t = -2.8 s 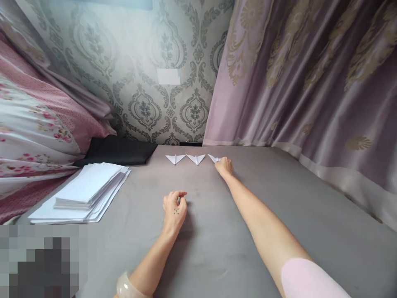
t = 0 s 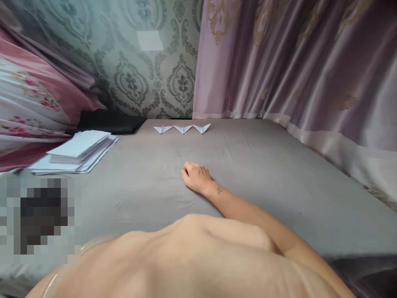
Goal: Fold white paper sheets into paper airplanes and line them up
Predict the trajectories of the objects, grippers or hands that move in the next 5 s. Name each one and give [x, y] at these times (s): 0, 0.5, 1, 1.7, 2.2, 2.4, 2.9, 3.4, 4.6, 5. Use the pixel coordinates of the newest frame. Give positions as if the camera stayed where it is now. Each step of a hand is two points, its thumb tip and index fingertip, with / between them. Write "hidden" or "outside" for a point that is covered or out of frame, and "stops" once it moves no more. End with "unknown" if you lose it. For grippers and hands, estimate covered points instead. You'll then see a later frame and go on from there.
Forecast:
white paper sheet: [80, 143] [80, 143] [80, 143] [80, 143] [80, 143] [84, 142] [94, 140] [88, 141] [189, 153] [186, 149]

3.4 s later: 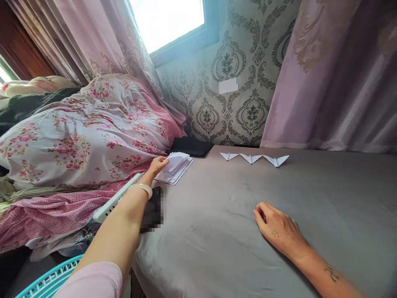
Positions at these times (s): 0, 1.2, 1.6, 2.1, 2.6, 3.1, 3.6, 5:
white paper sheet: [175, 161] [265, 192] [261, 188] [251, 202] [258, 207] [258, 201] stops
left hand: [172, 161]/[169, 160] [255, 200]/[253, 201] [253, 198]/[254, 195] [236, 190]/[233, 186] [247, 194]/[246, 195] [242, 198]/[248, 198] [242, 209]/[244, 212] [244, 205]/[252, 201]
right hand: [258, 212]/[260, 219] [272, 195]/[271, 197] [263, 198]/[266, 198] [284, 185]/[272, 191] [265, 204]/[260, 203] [274, 202]/[265, 201] [271, 218]/[265, 216] [269, 207]/[270, 208]

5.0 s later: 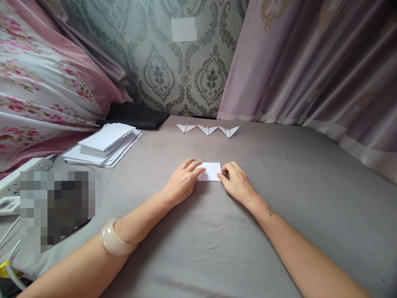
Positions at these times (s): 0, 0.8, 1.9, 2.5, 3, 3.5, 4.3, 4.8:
white paper sheet: [209, 171] [206, 171] [206, 171] [201, 163] [204, 174] [204, 175] [203, 167] [203, 167]
left hand: [197, 177]/[206, 171] [200, 186]/[194, 193] [197, 170]/[192, 165] [194, 167]/[194, 169] [196, 174]/[199, 175] [192, 178]/[196, 177] [198, 184]/[200, 184] [197, 180]/[198, 182]
right hand: [220, 174]/[221, 175] [216, 188]/[216, 182] [221, 170]/[223, 167] [220, 169]/[226, 154] [219, 178]/[213, 183] [221, 184]/[206, 178] [216, 179]/[218, 189] [216, 173]/[218, 181]

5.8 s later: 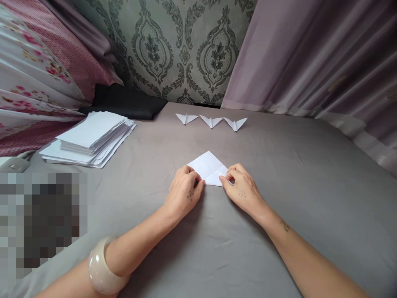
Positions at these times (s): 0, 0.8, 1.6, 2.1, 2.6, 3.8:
left hand: [202, 181]/[201, 187] [199, 181]/[214, 180] [200, 181]/[212, 179] [199, 179]/[194, 164] [191, 168]/[189, 169] [206, 207]/[209, 186]
right hand: [223, 177]/[228, 184] [222, 178]/[230, 184] [207, 198]/[207, 186] [218, 198]/[223, 192] [220, 191]/[224, 191] [225, 177]/[218, 176]

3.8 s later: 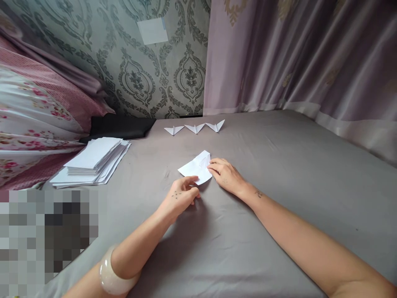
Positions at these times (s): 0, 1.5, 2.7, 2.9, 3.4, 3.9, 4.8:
left hand: [197, 193]/[199, 179] [204, 178]/[206, 181] [204, 175]/[194, 179] [204, 174]/[195, 179] [197, 169]/[196, 171] [195, 170]/[200, 168] [212, 191]/[206, 177]
right hand: [211, 169]/[206, 170] [223, 182]/[211, 184] [223, 182]/[209, 182] stops

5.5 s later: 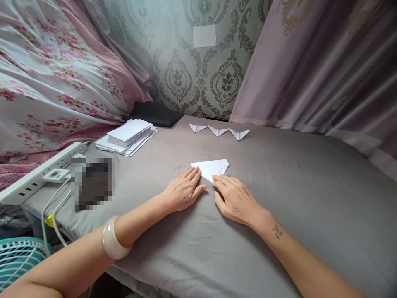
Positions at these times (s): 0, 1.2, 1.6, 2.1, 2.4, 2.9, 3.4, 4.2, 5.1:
left hand: [206, 187]/[202, 172] [208, 180]/[210, 182] [211, 181]/[211, 180] [207, 181]/[207, 187] [207, 181]/[206, 185] [207, 179]/[206, 184] [207, 180]/[205, 185] [207, 181]/[204, 185] [203, 187]/[205, 189]
right hand: [216, 192]/[211, 186] [219, 185]/[216, 182] [221, 181]/[218, 183] [218, 186]/[213, 187] [219, 181]/[216, 186] [219, 179]/[218, 186] [218, 179]/[220, 188] [218, 180]/[220, 188] [219, 184]/[209, 179]

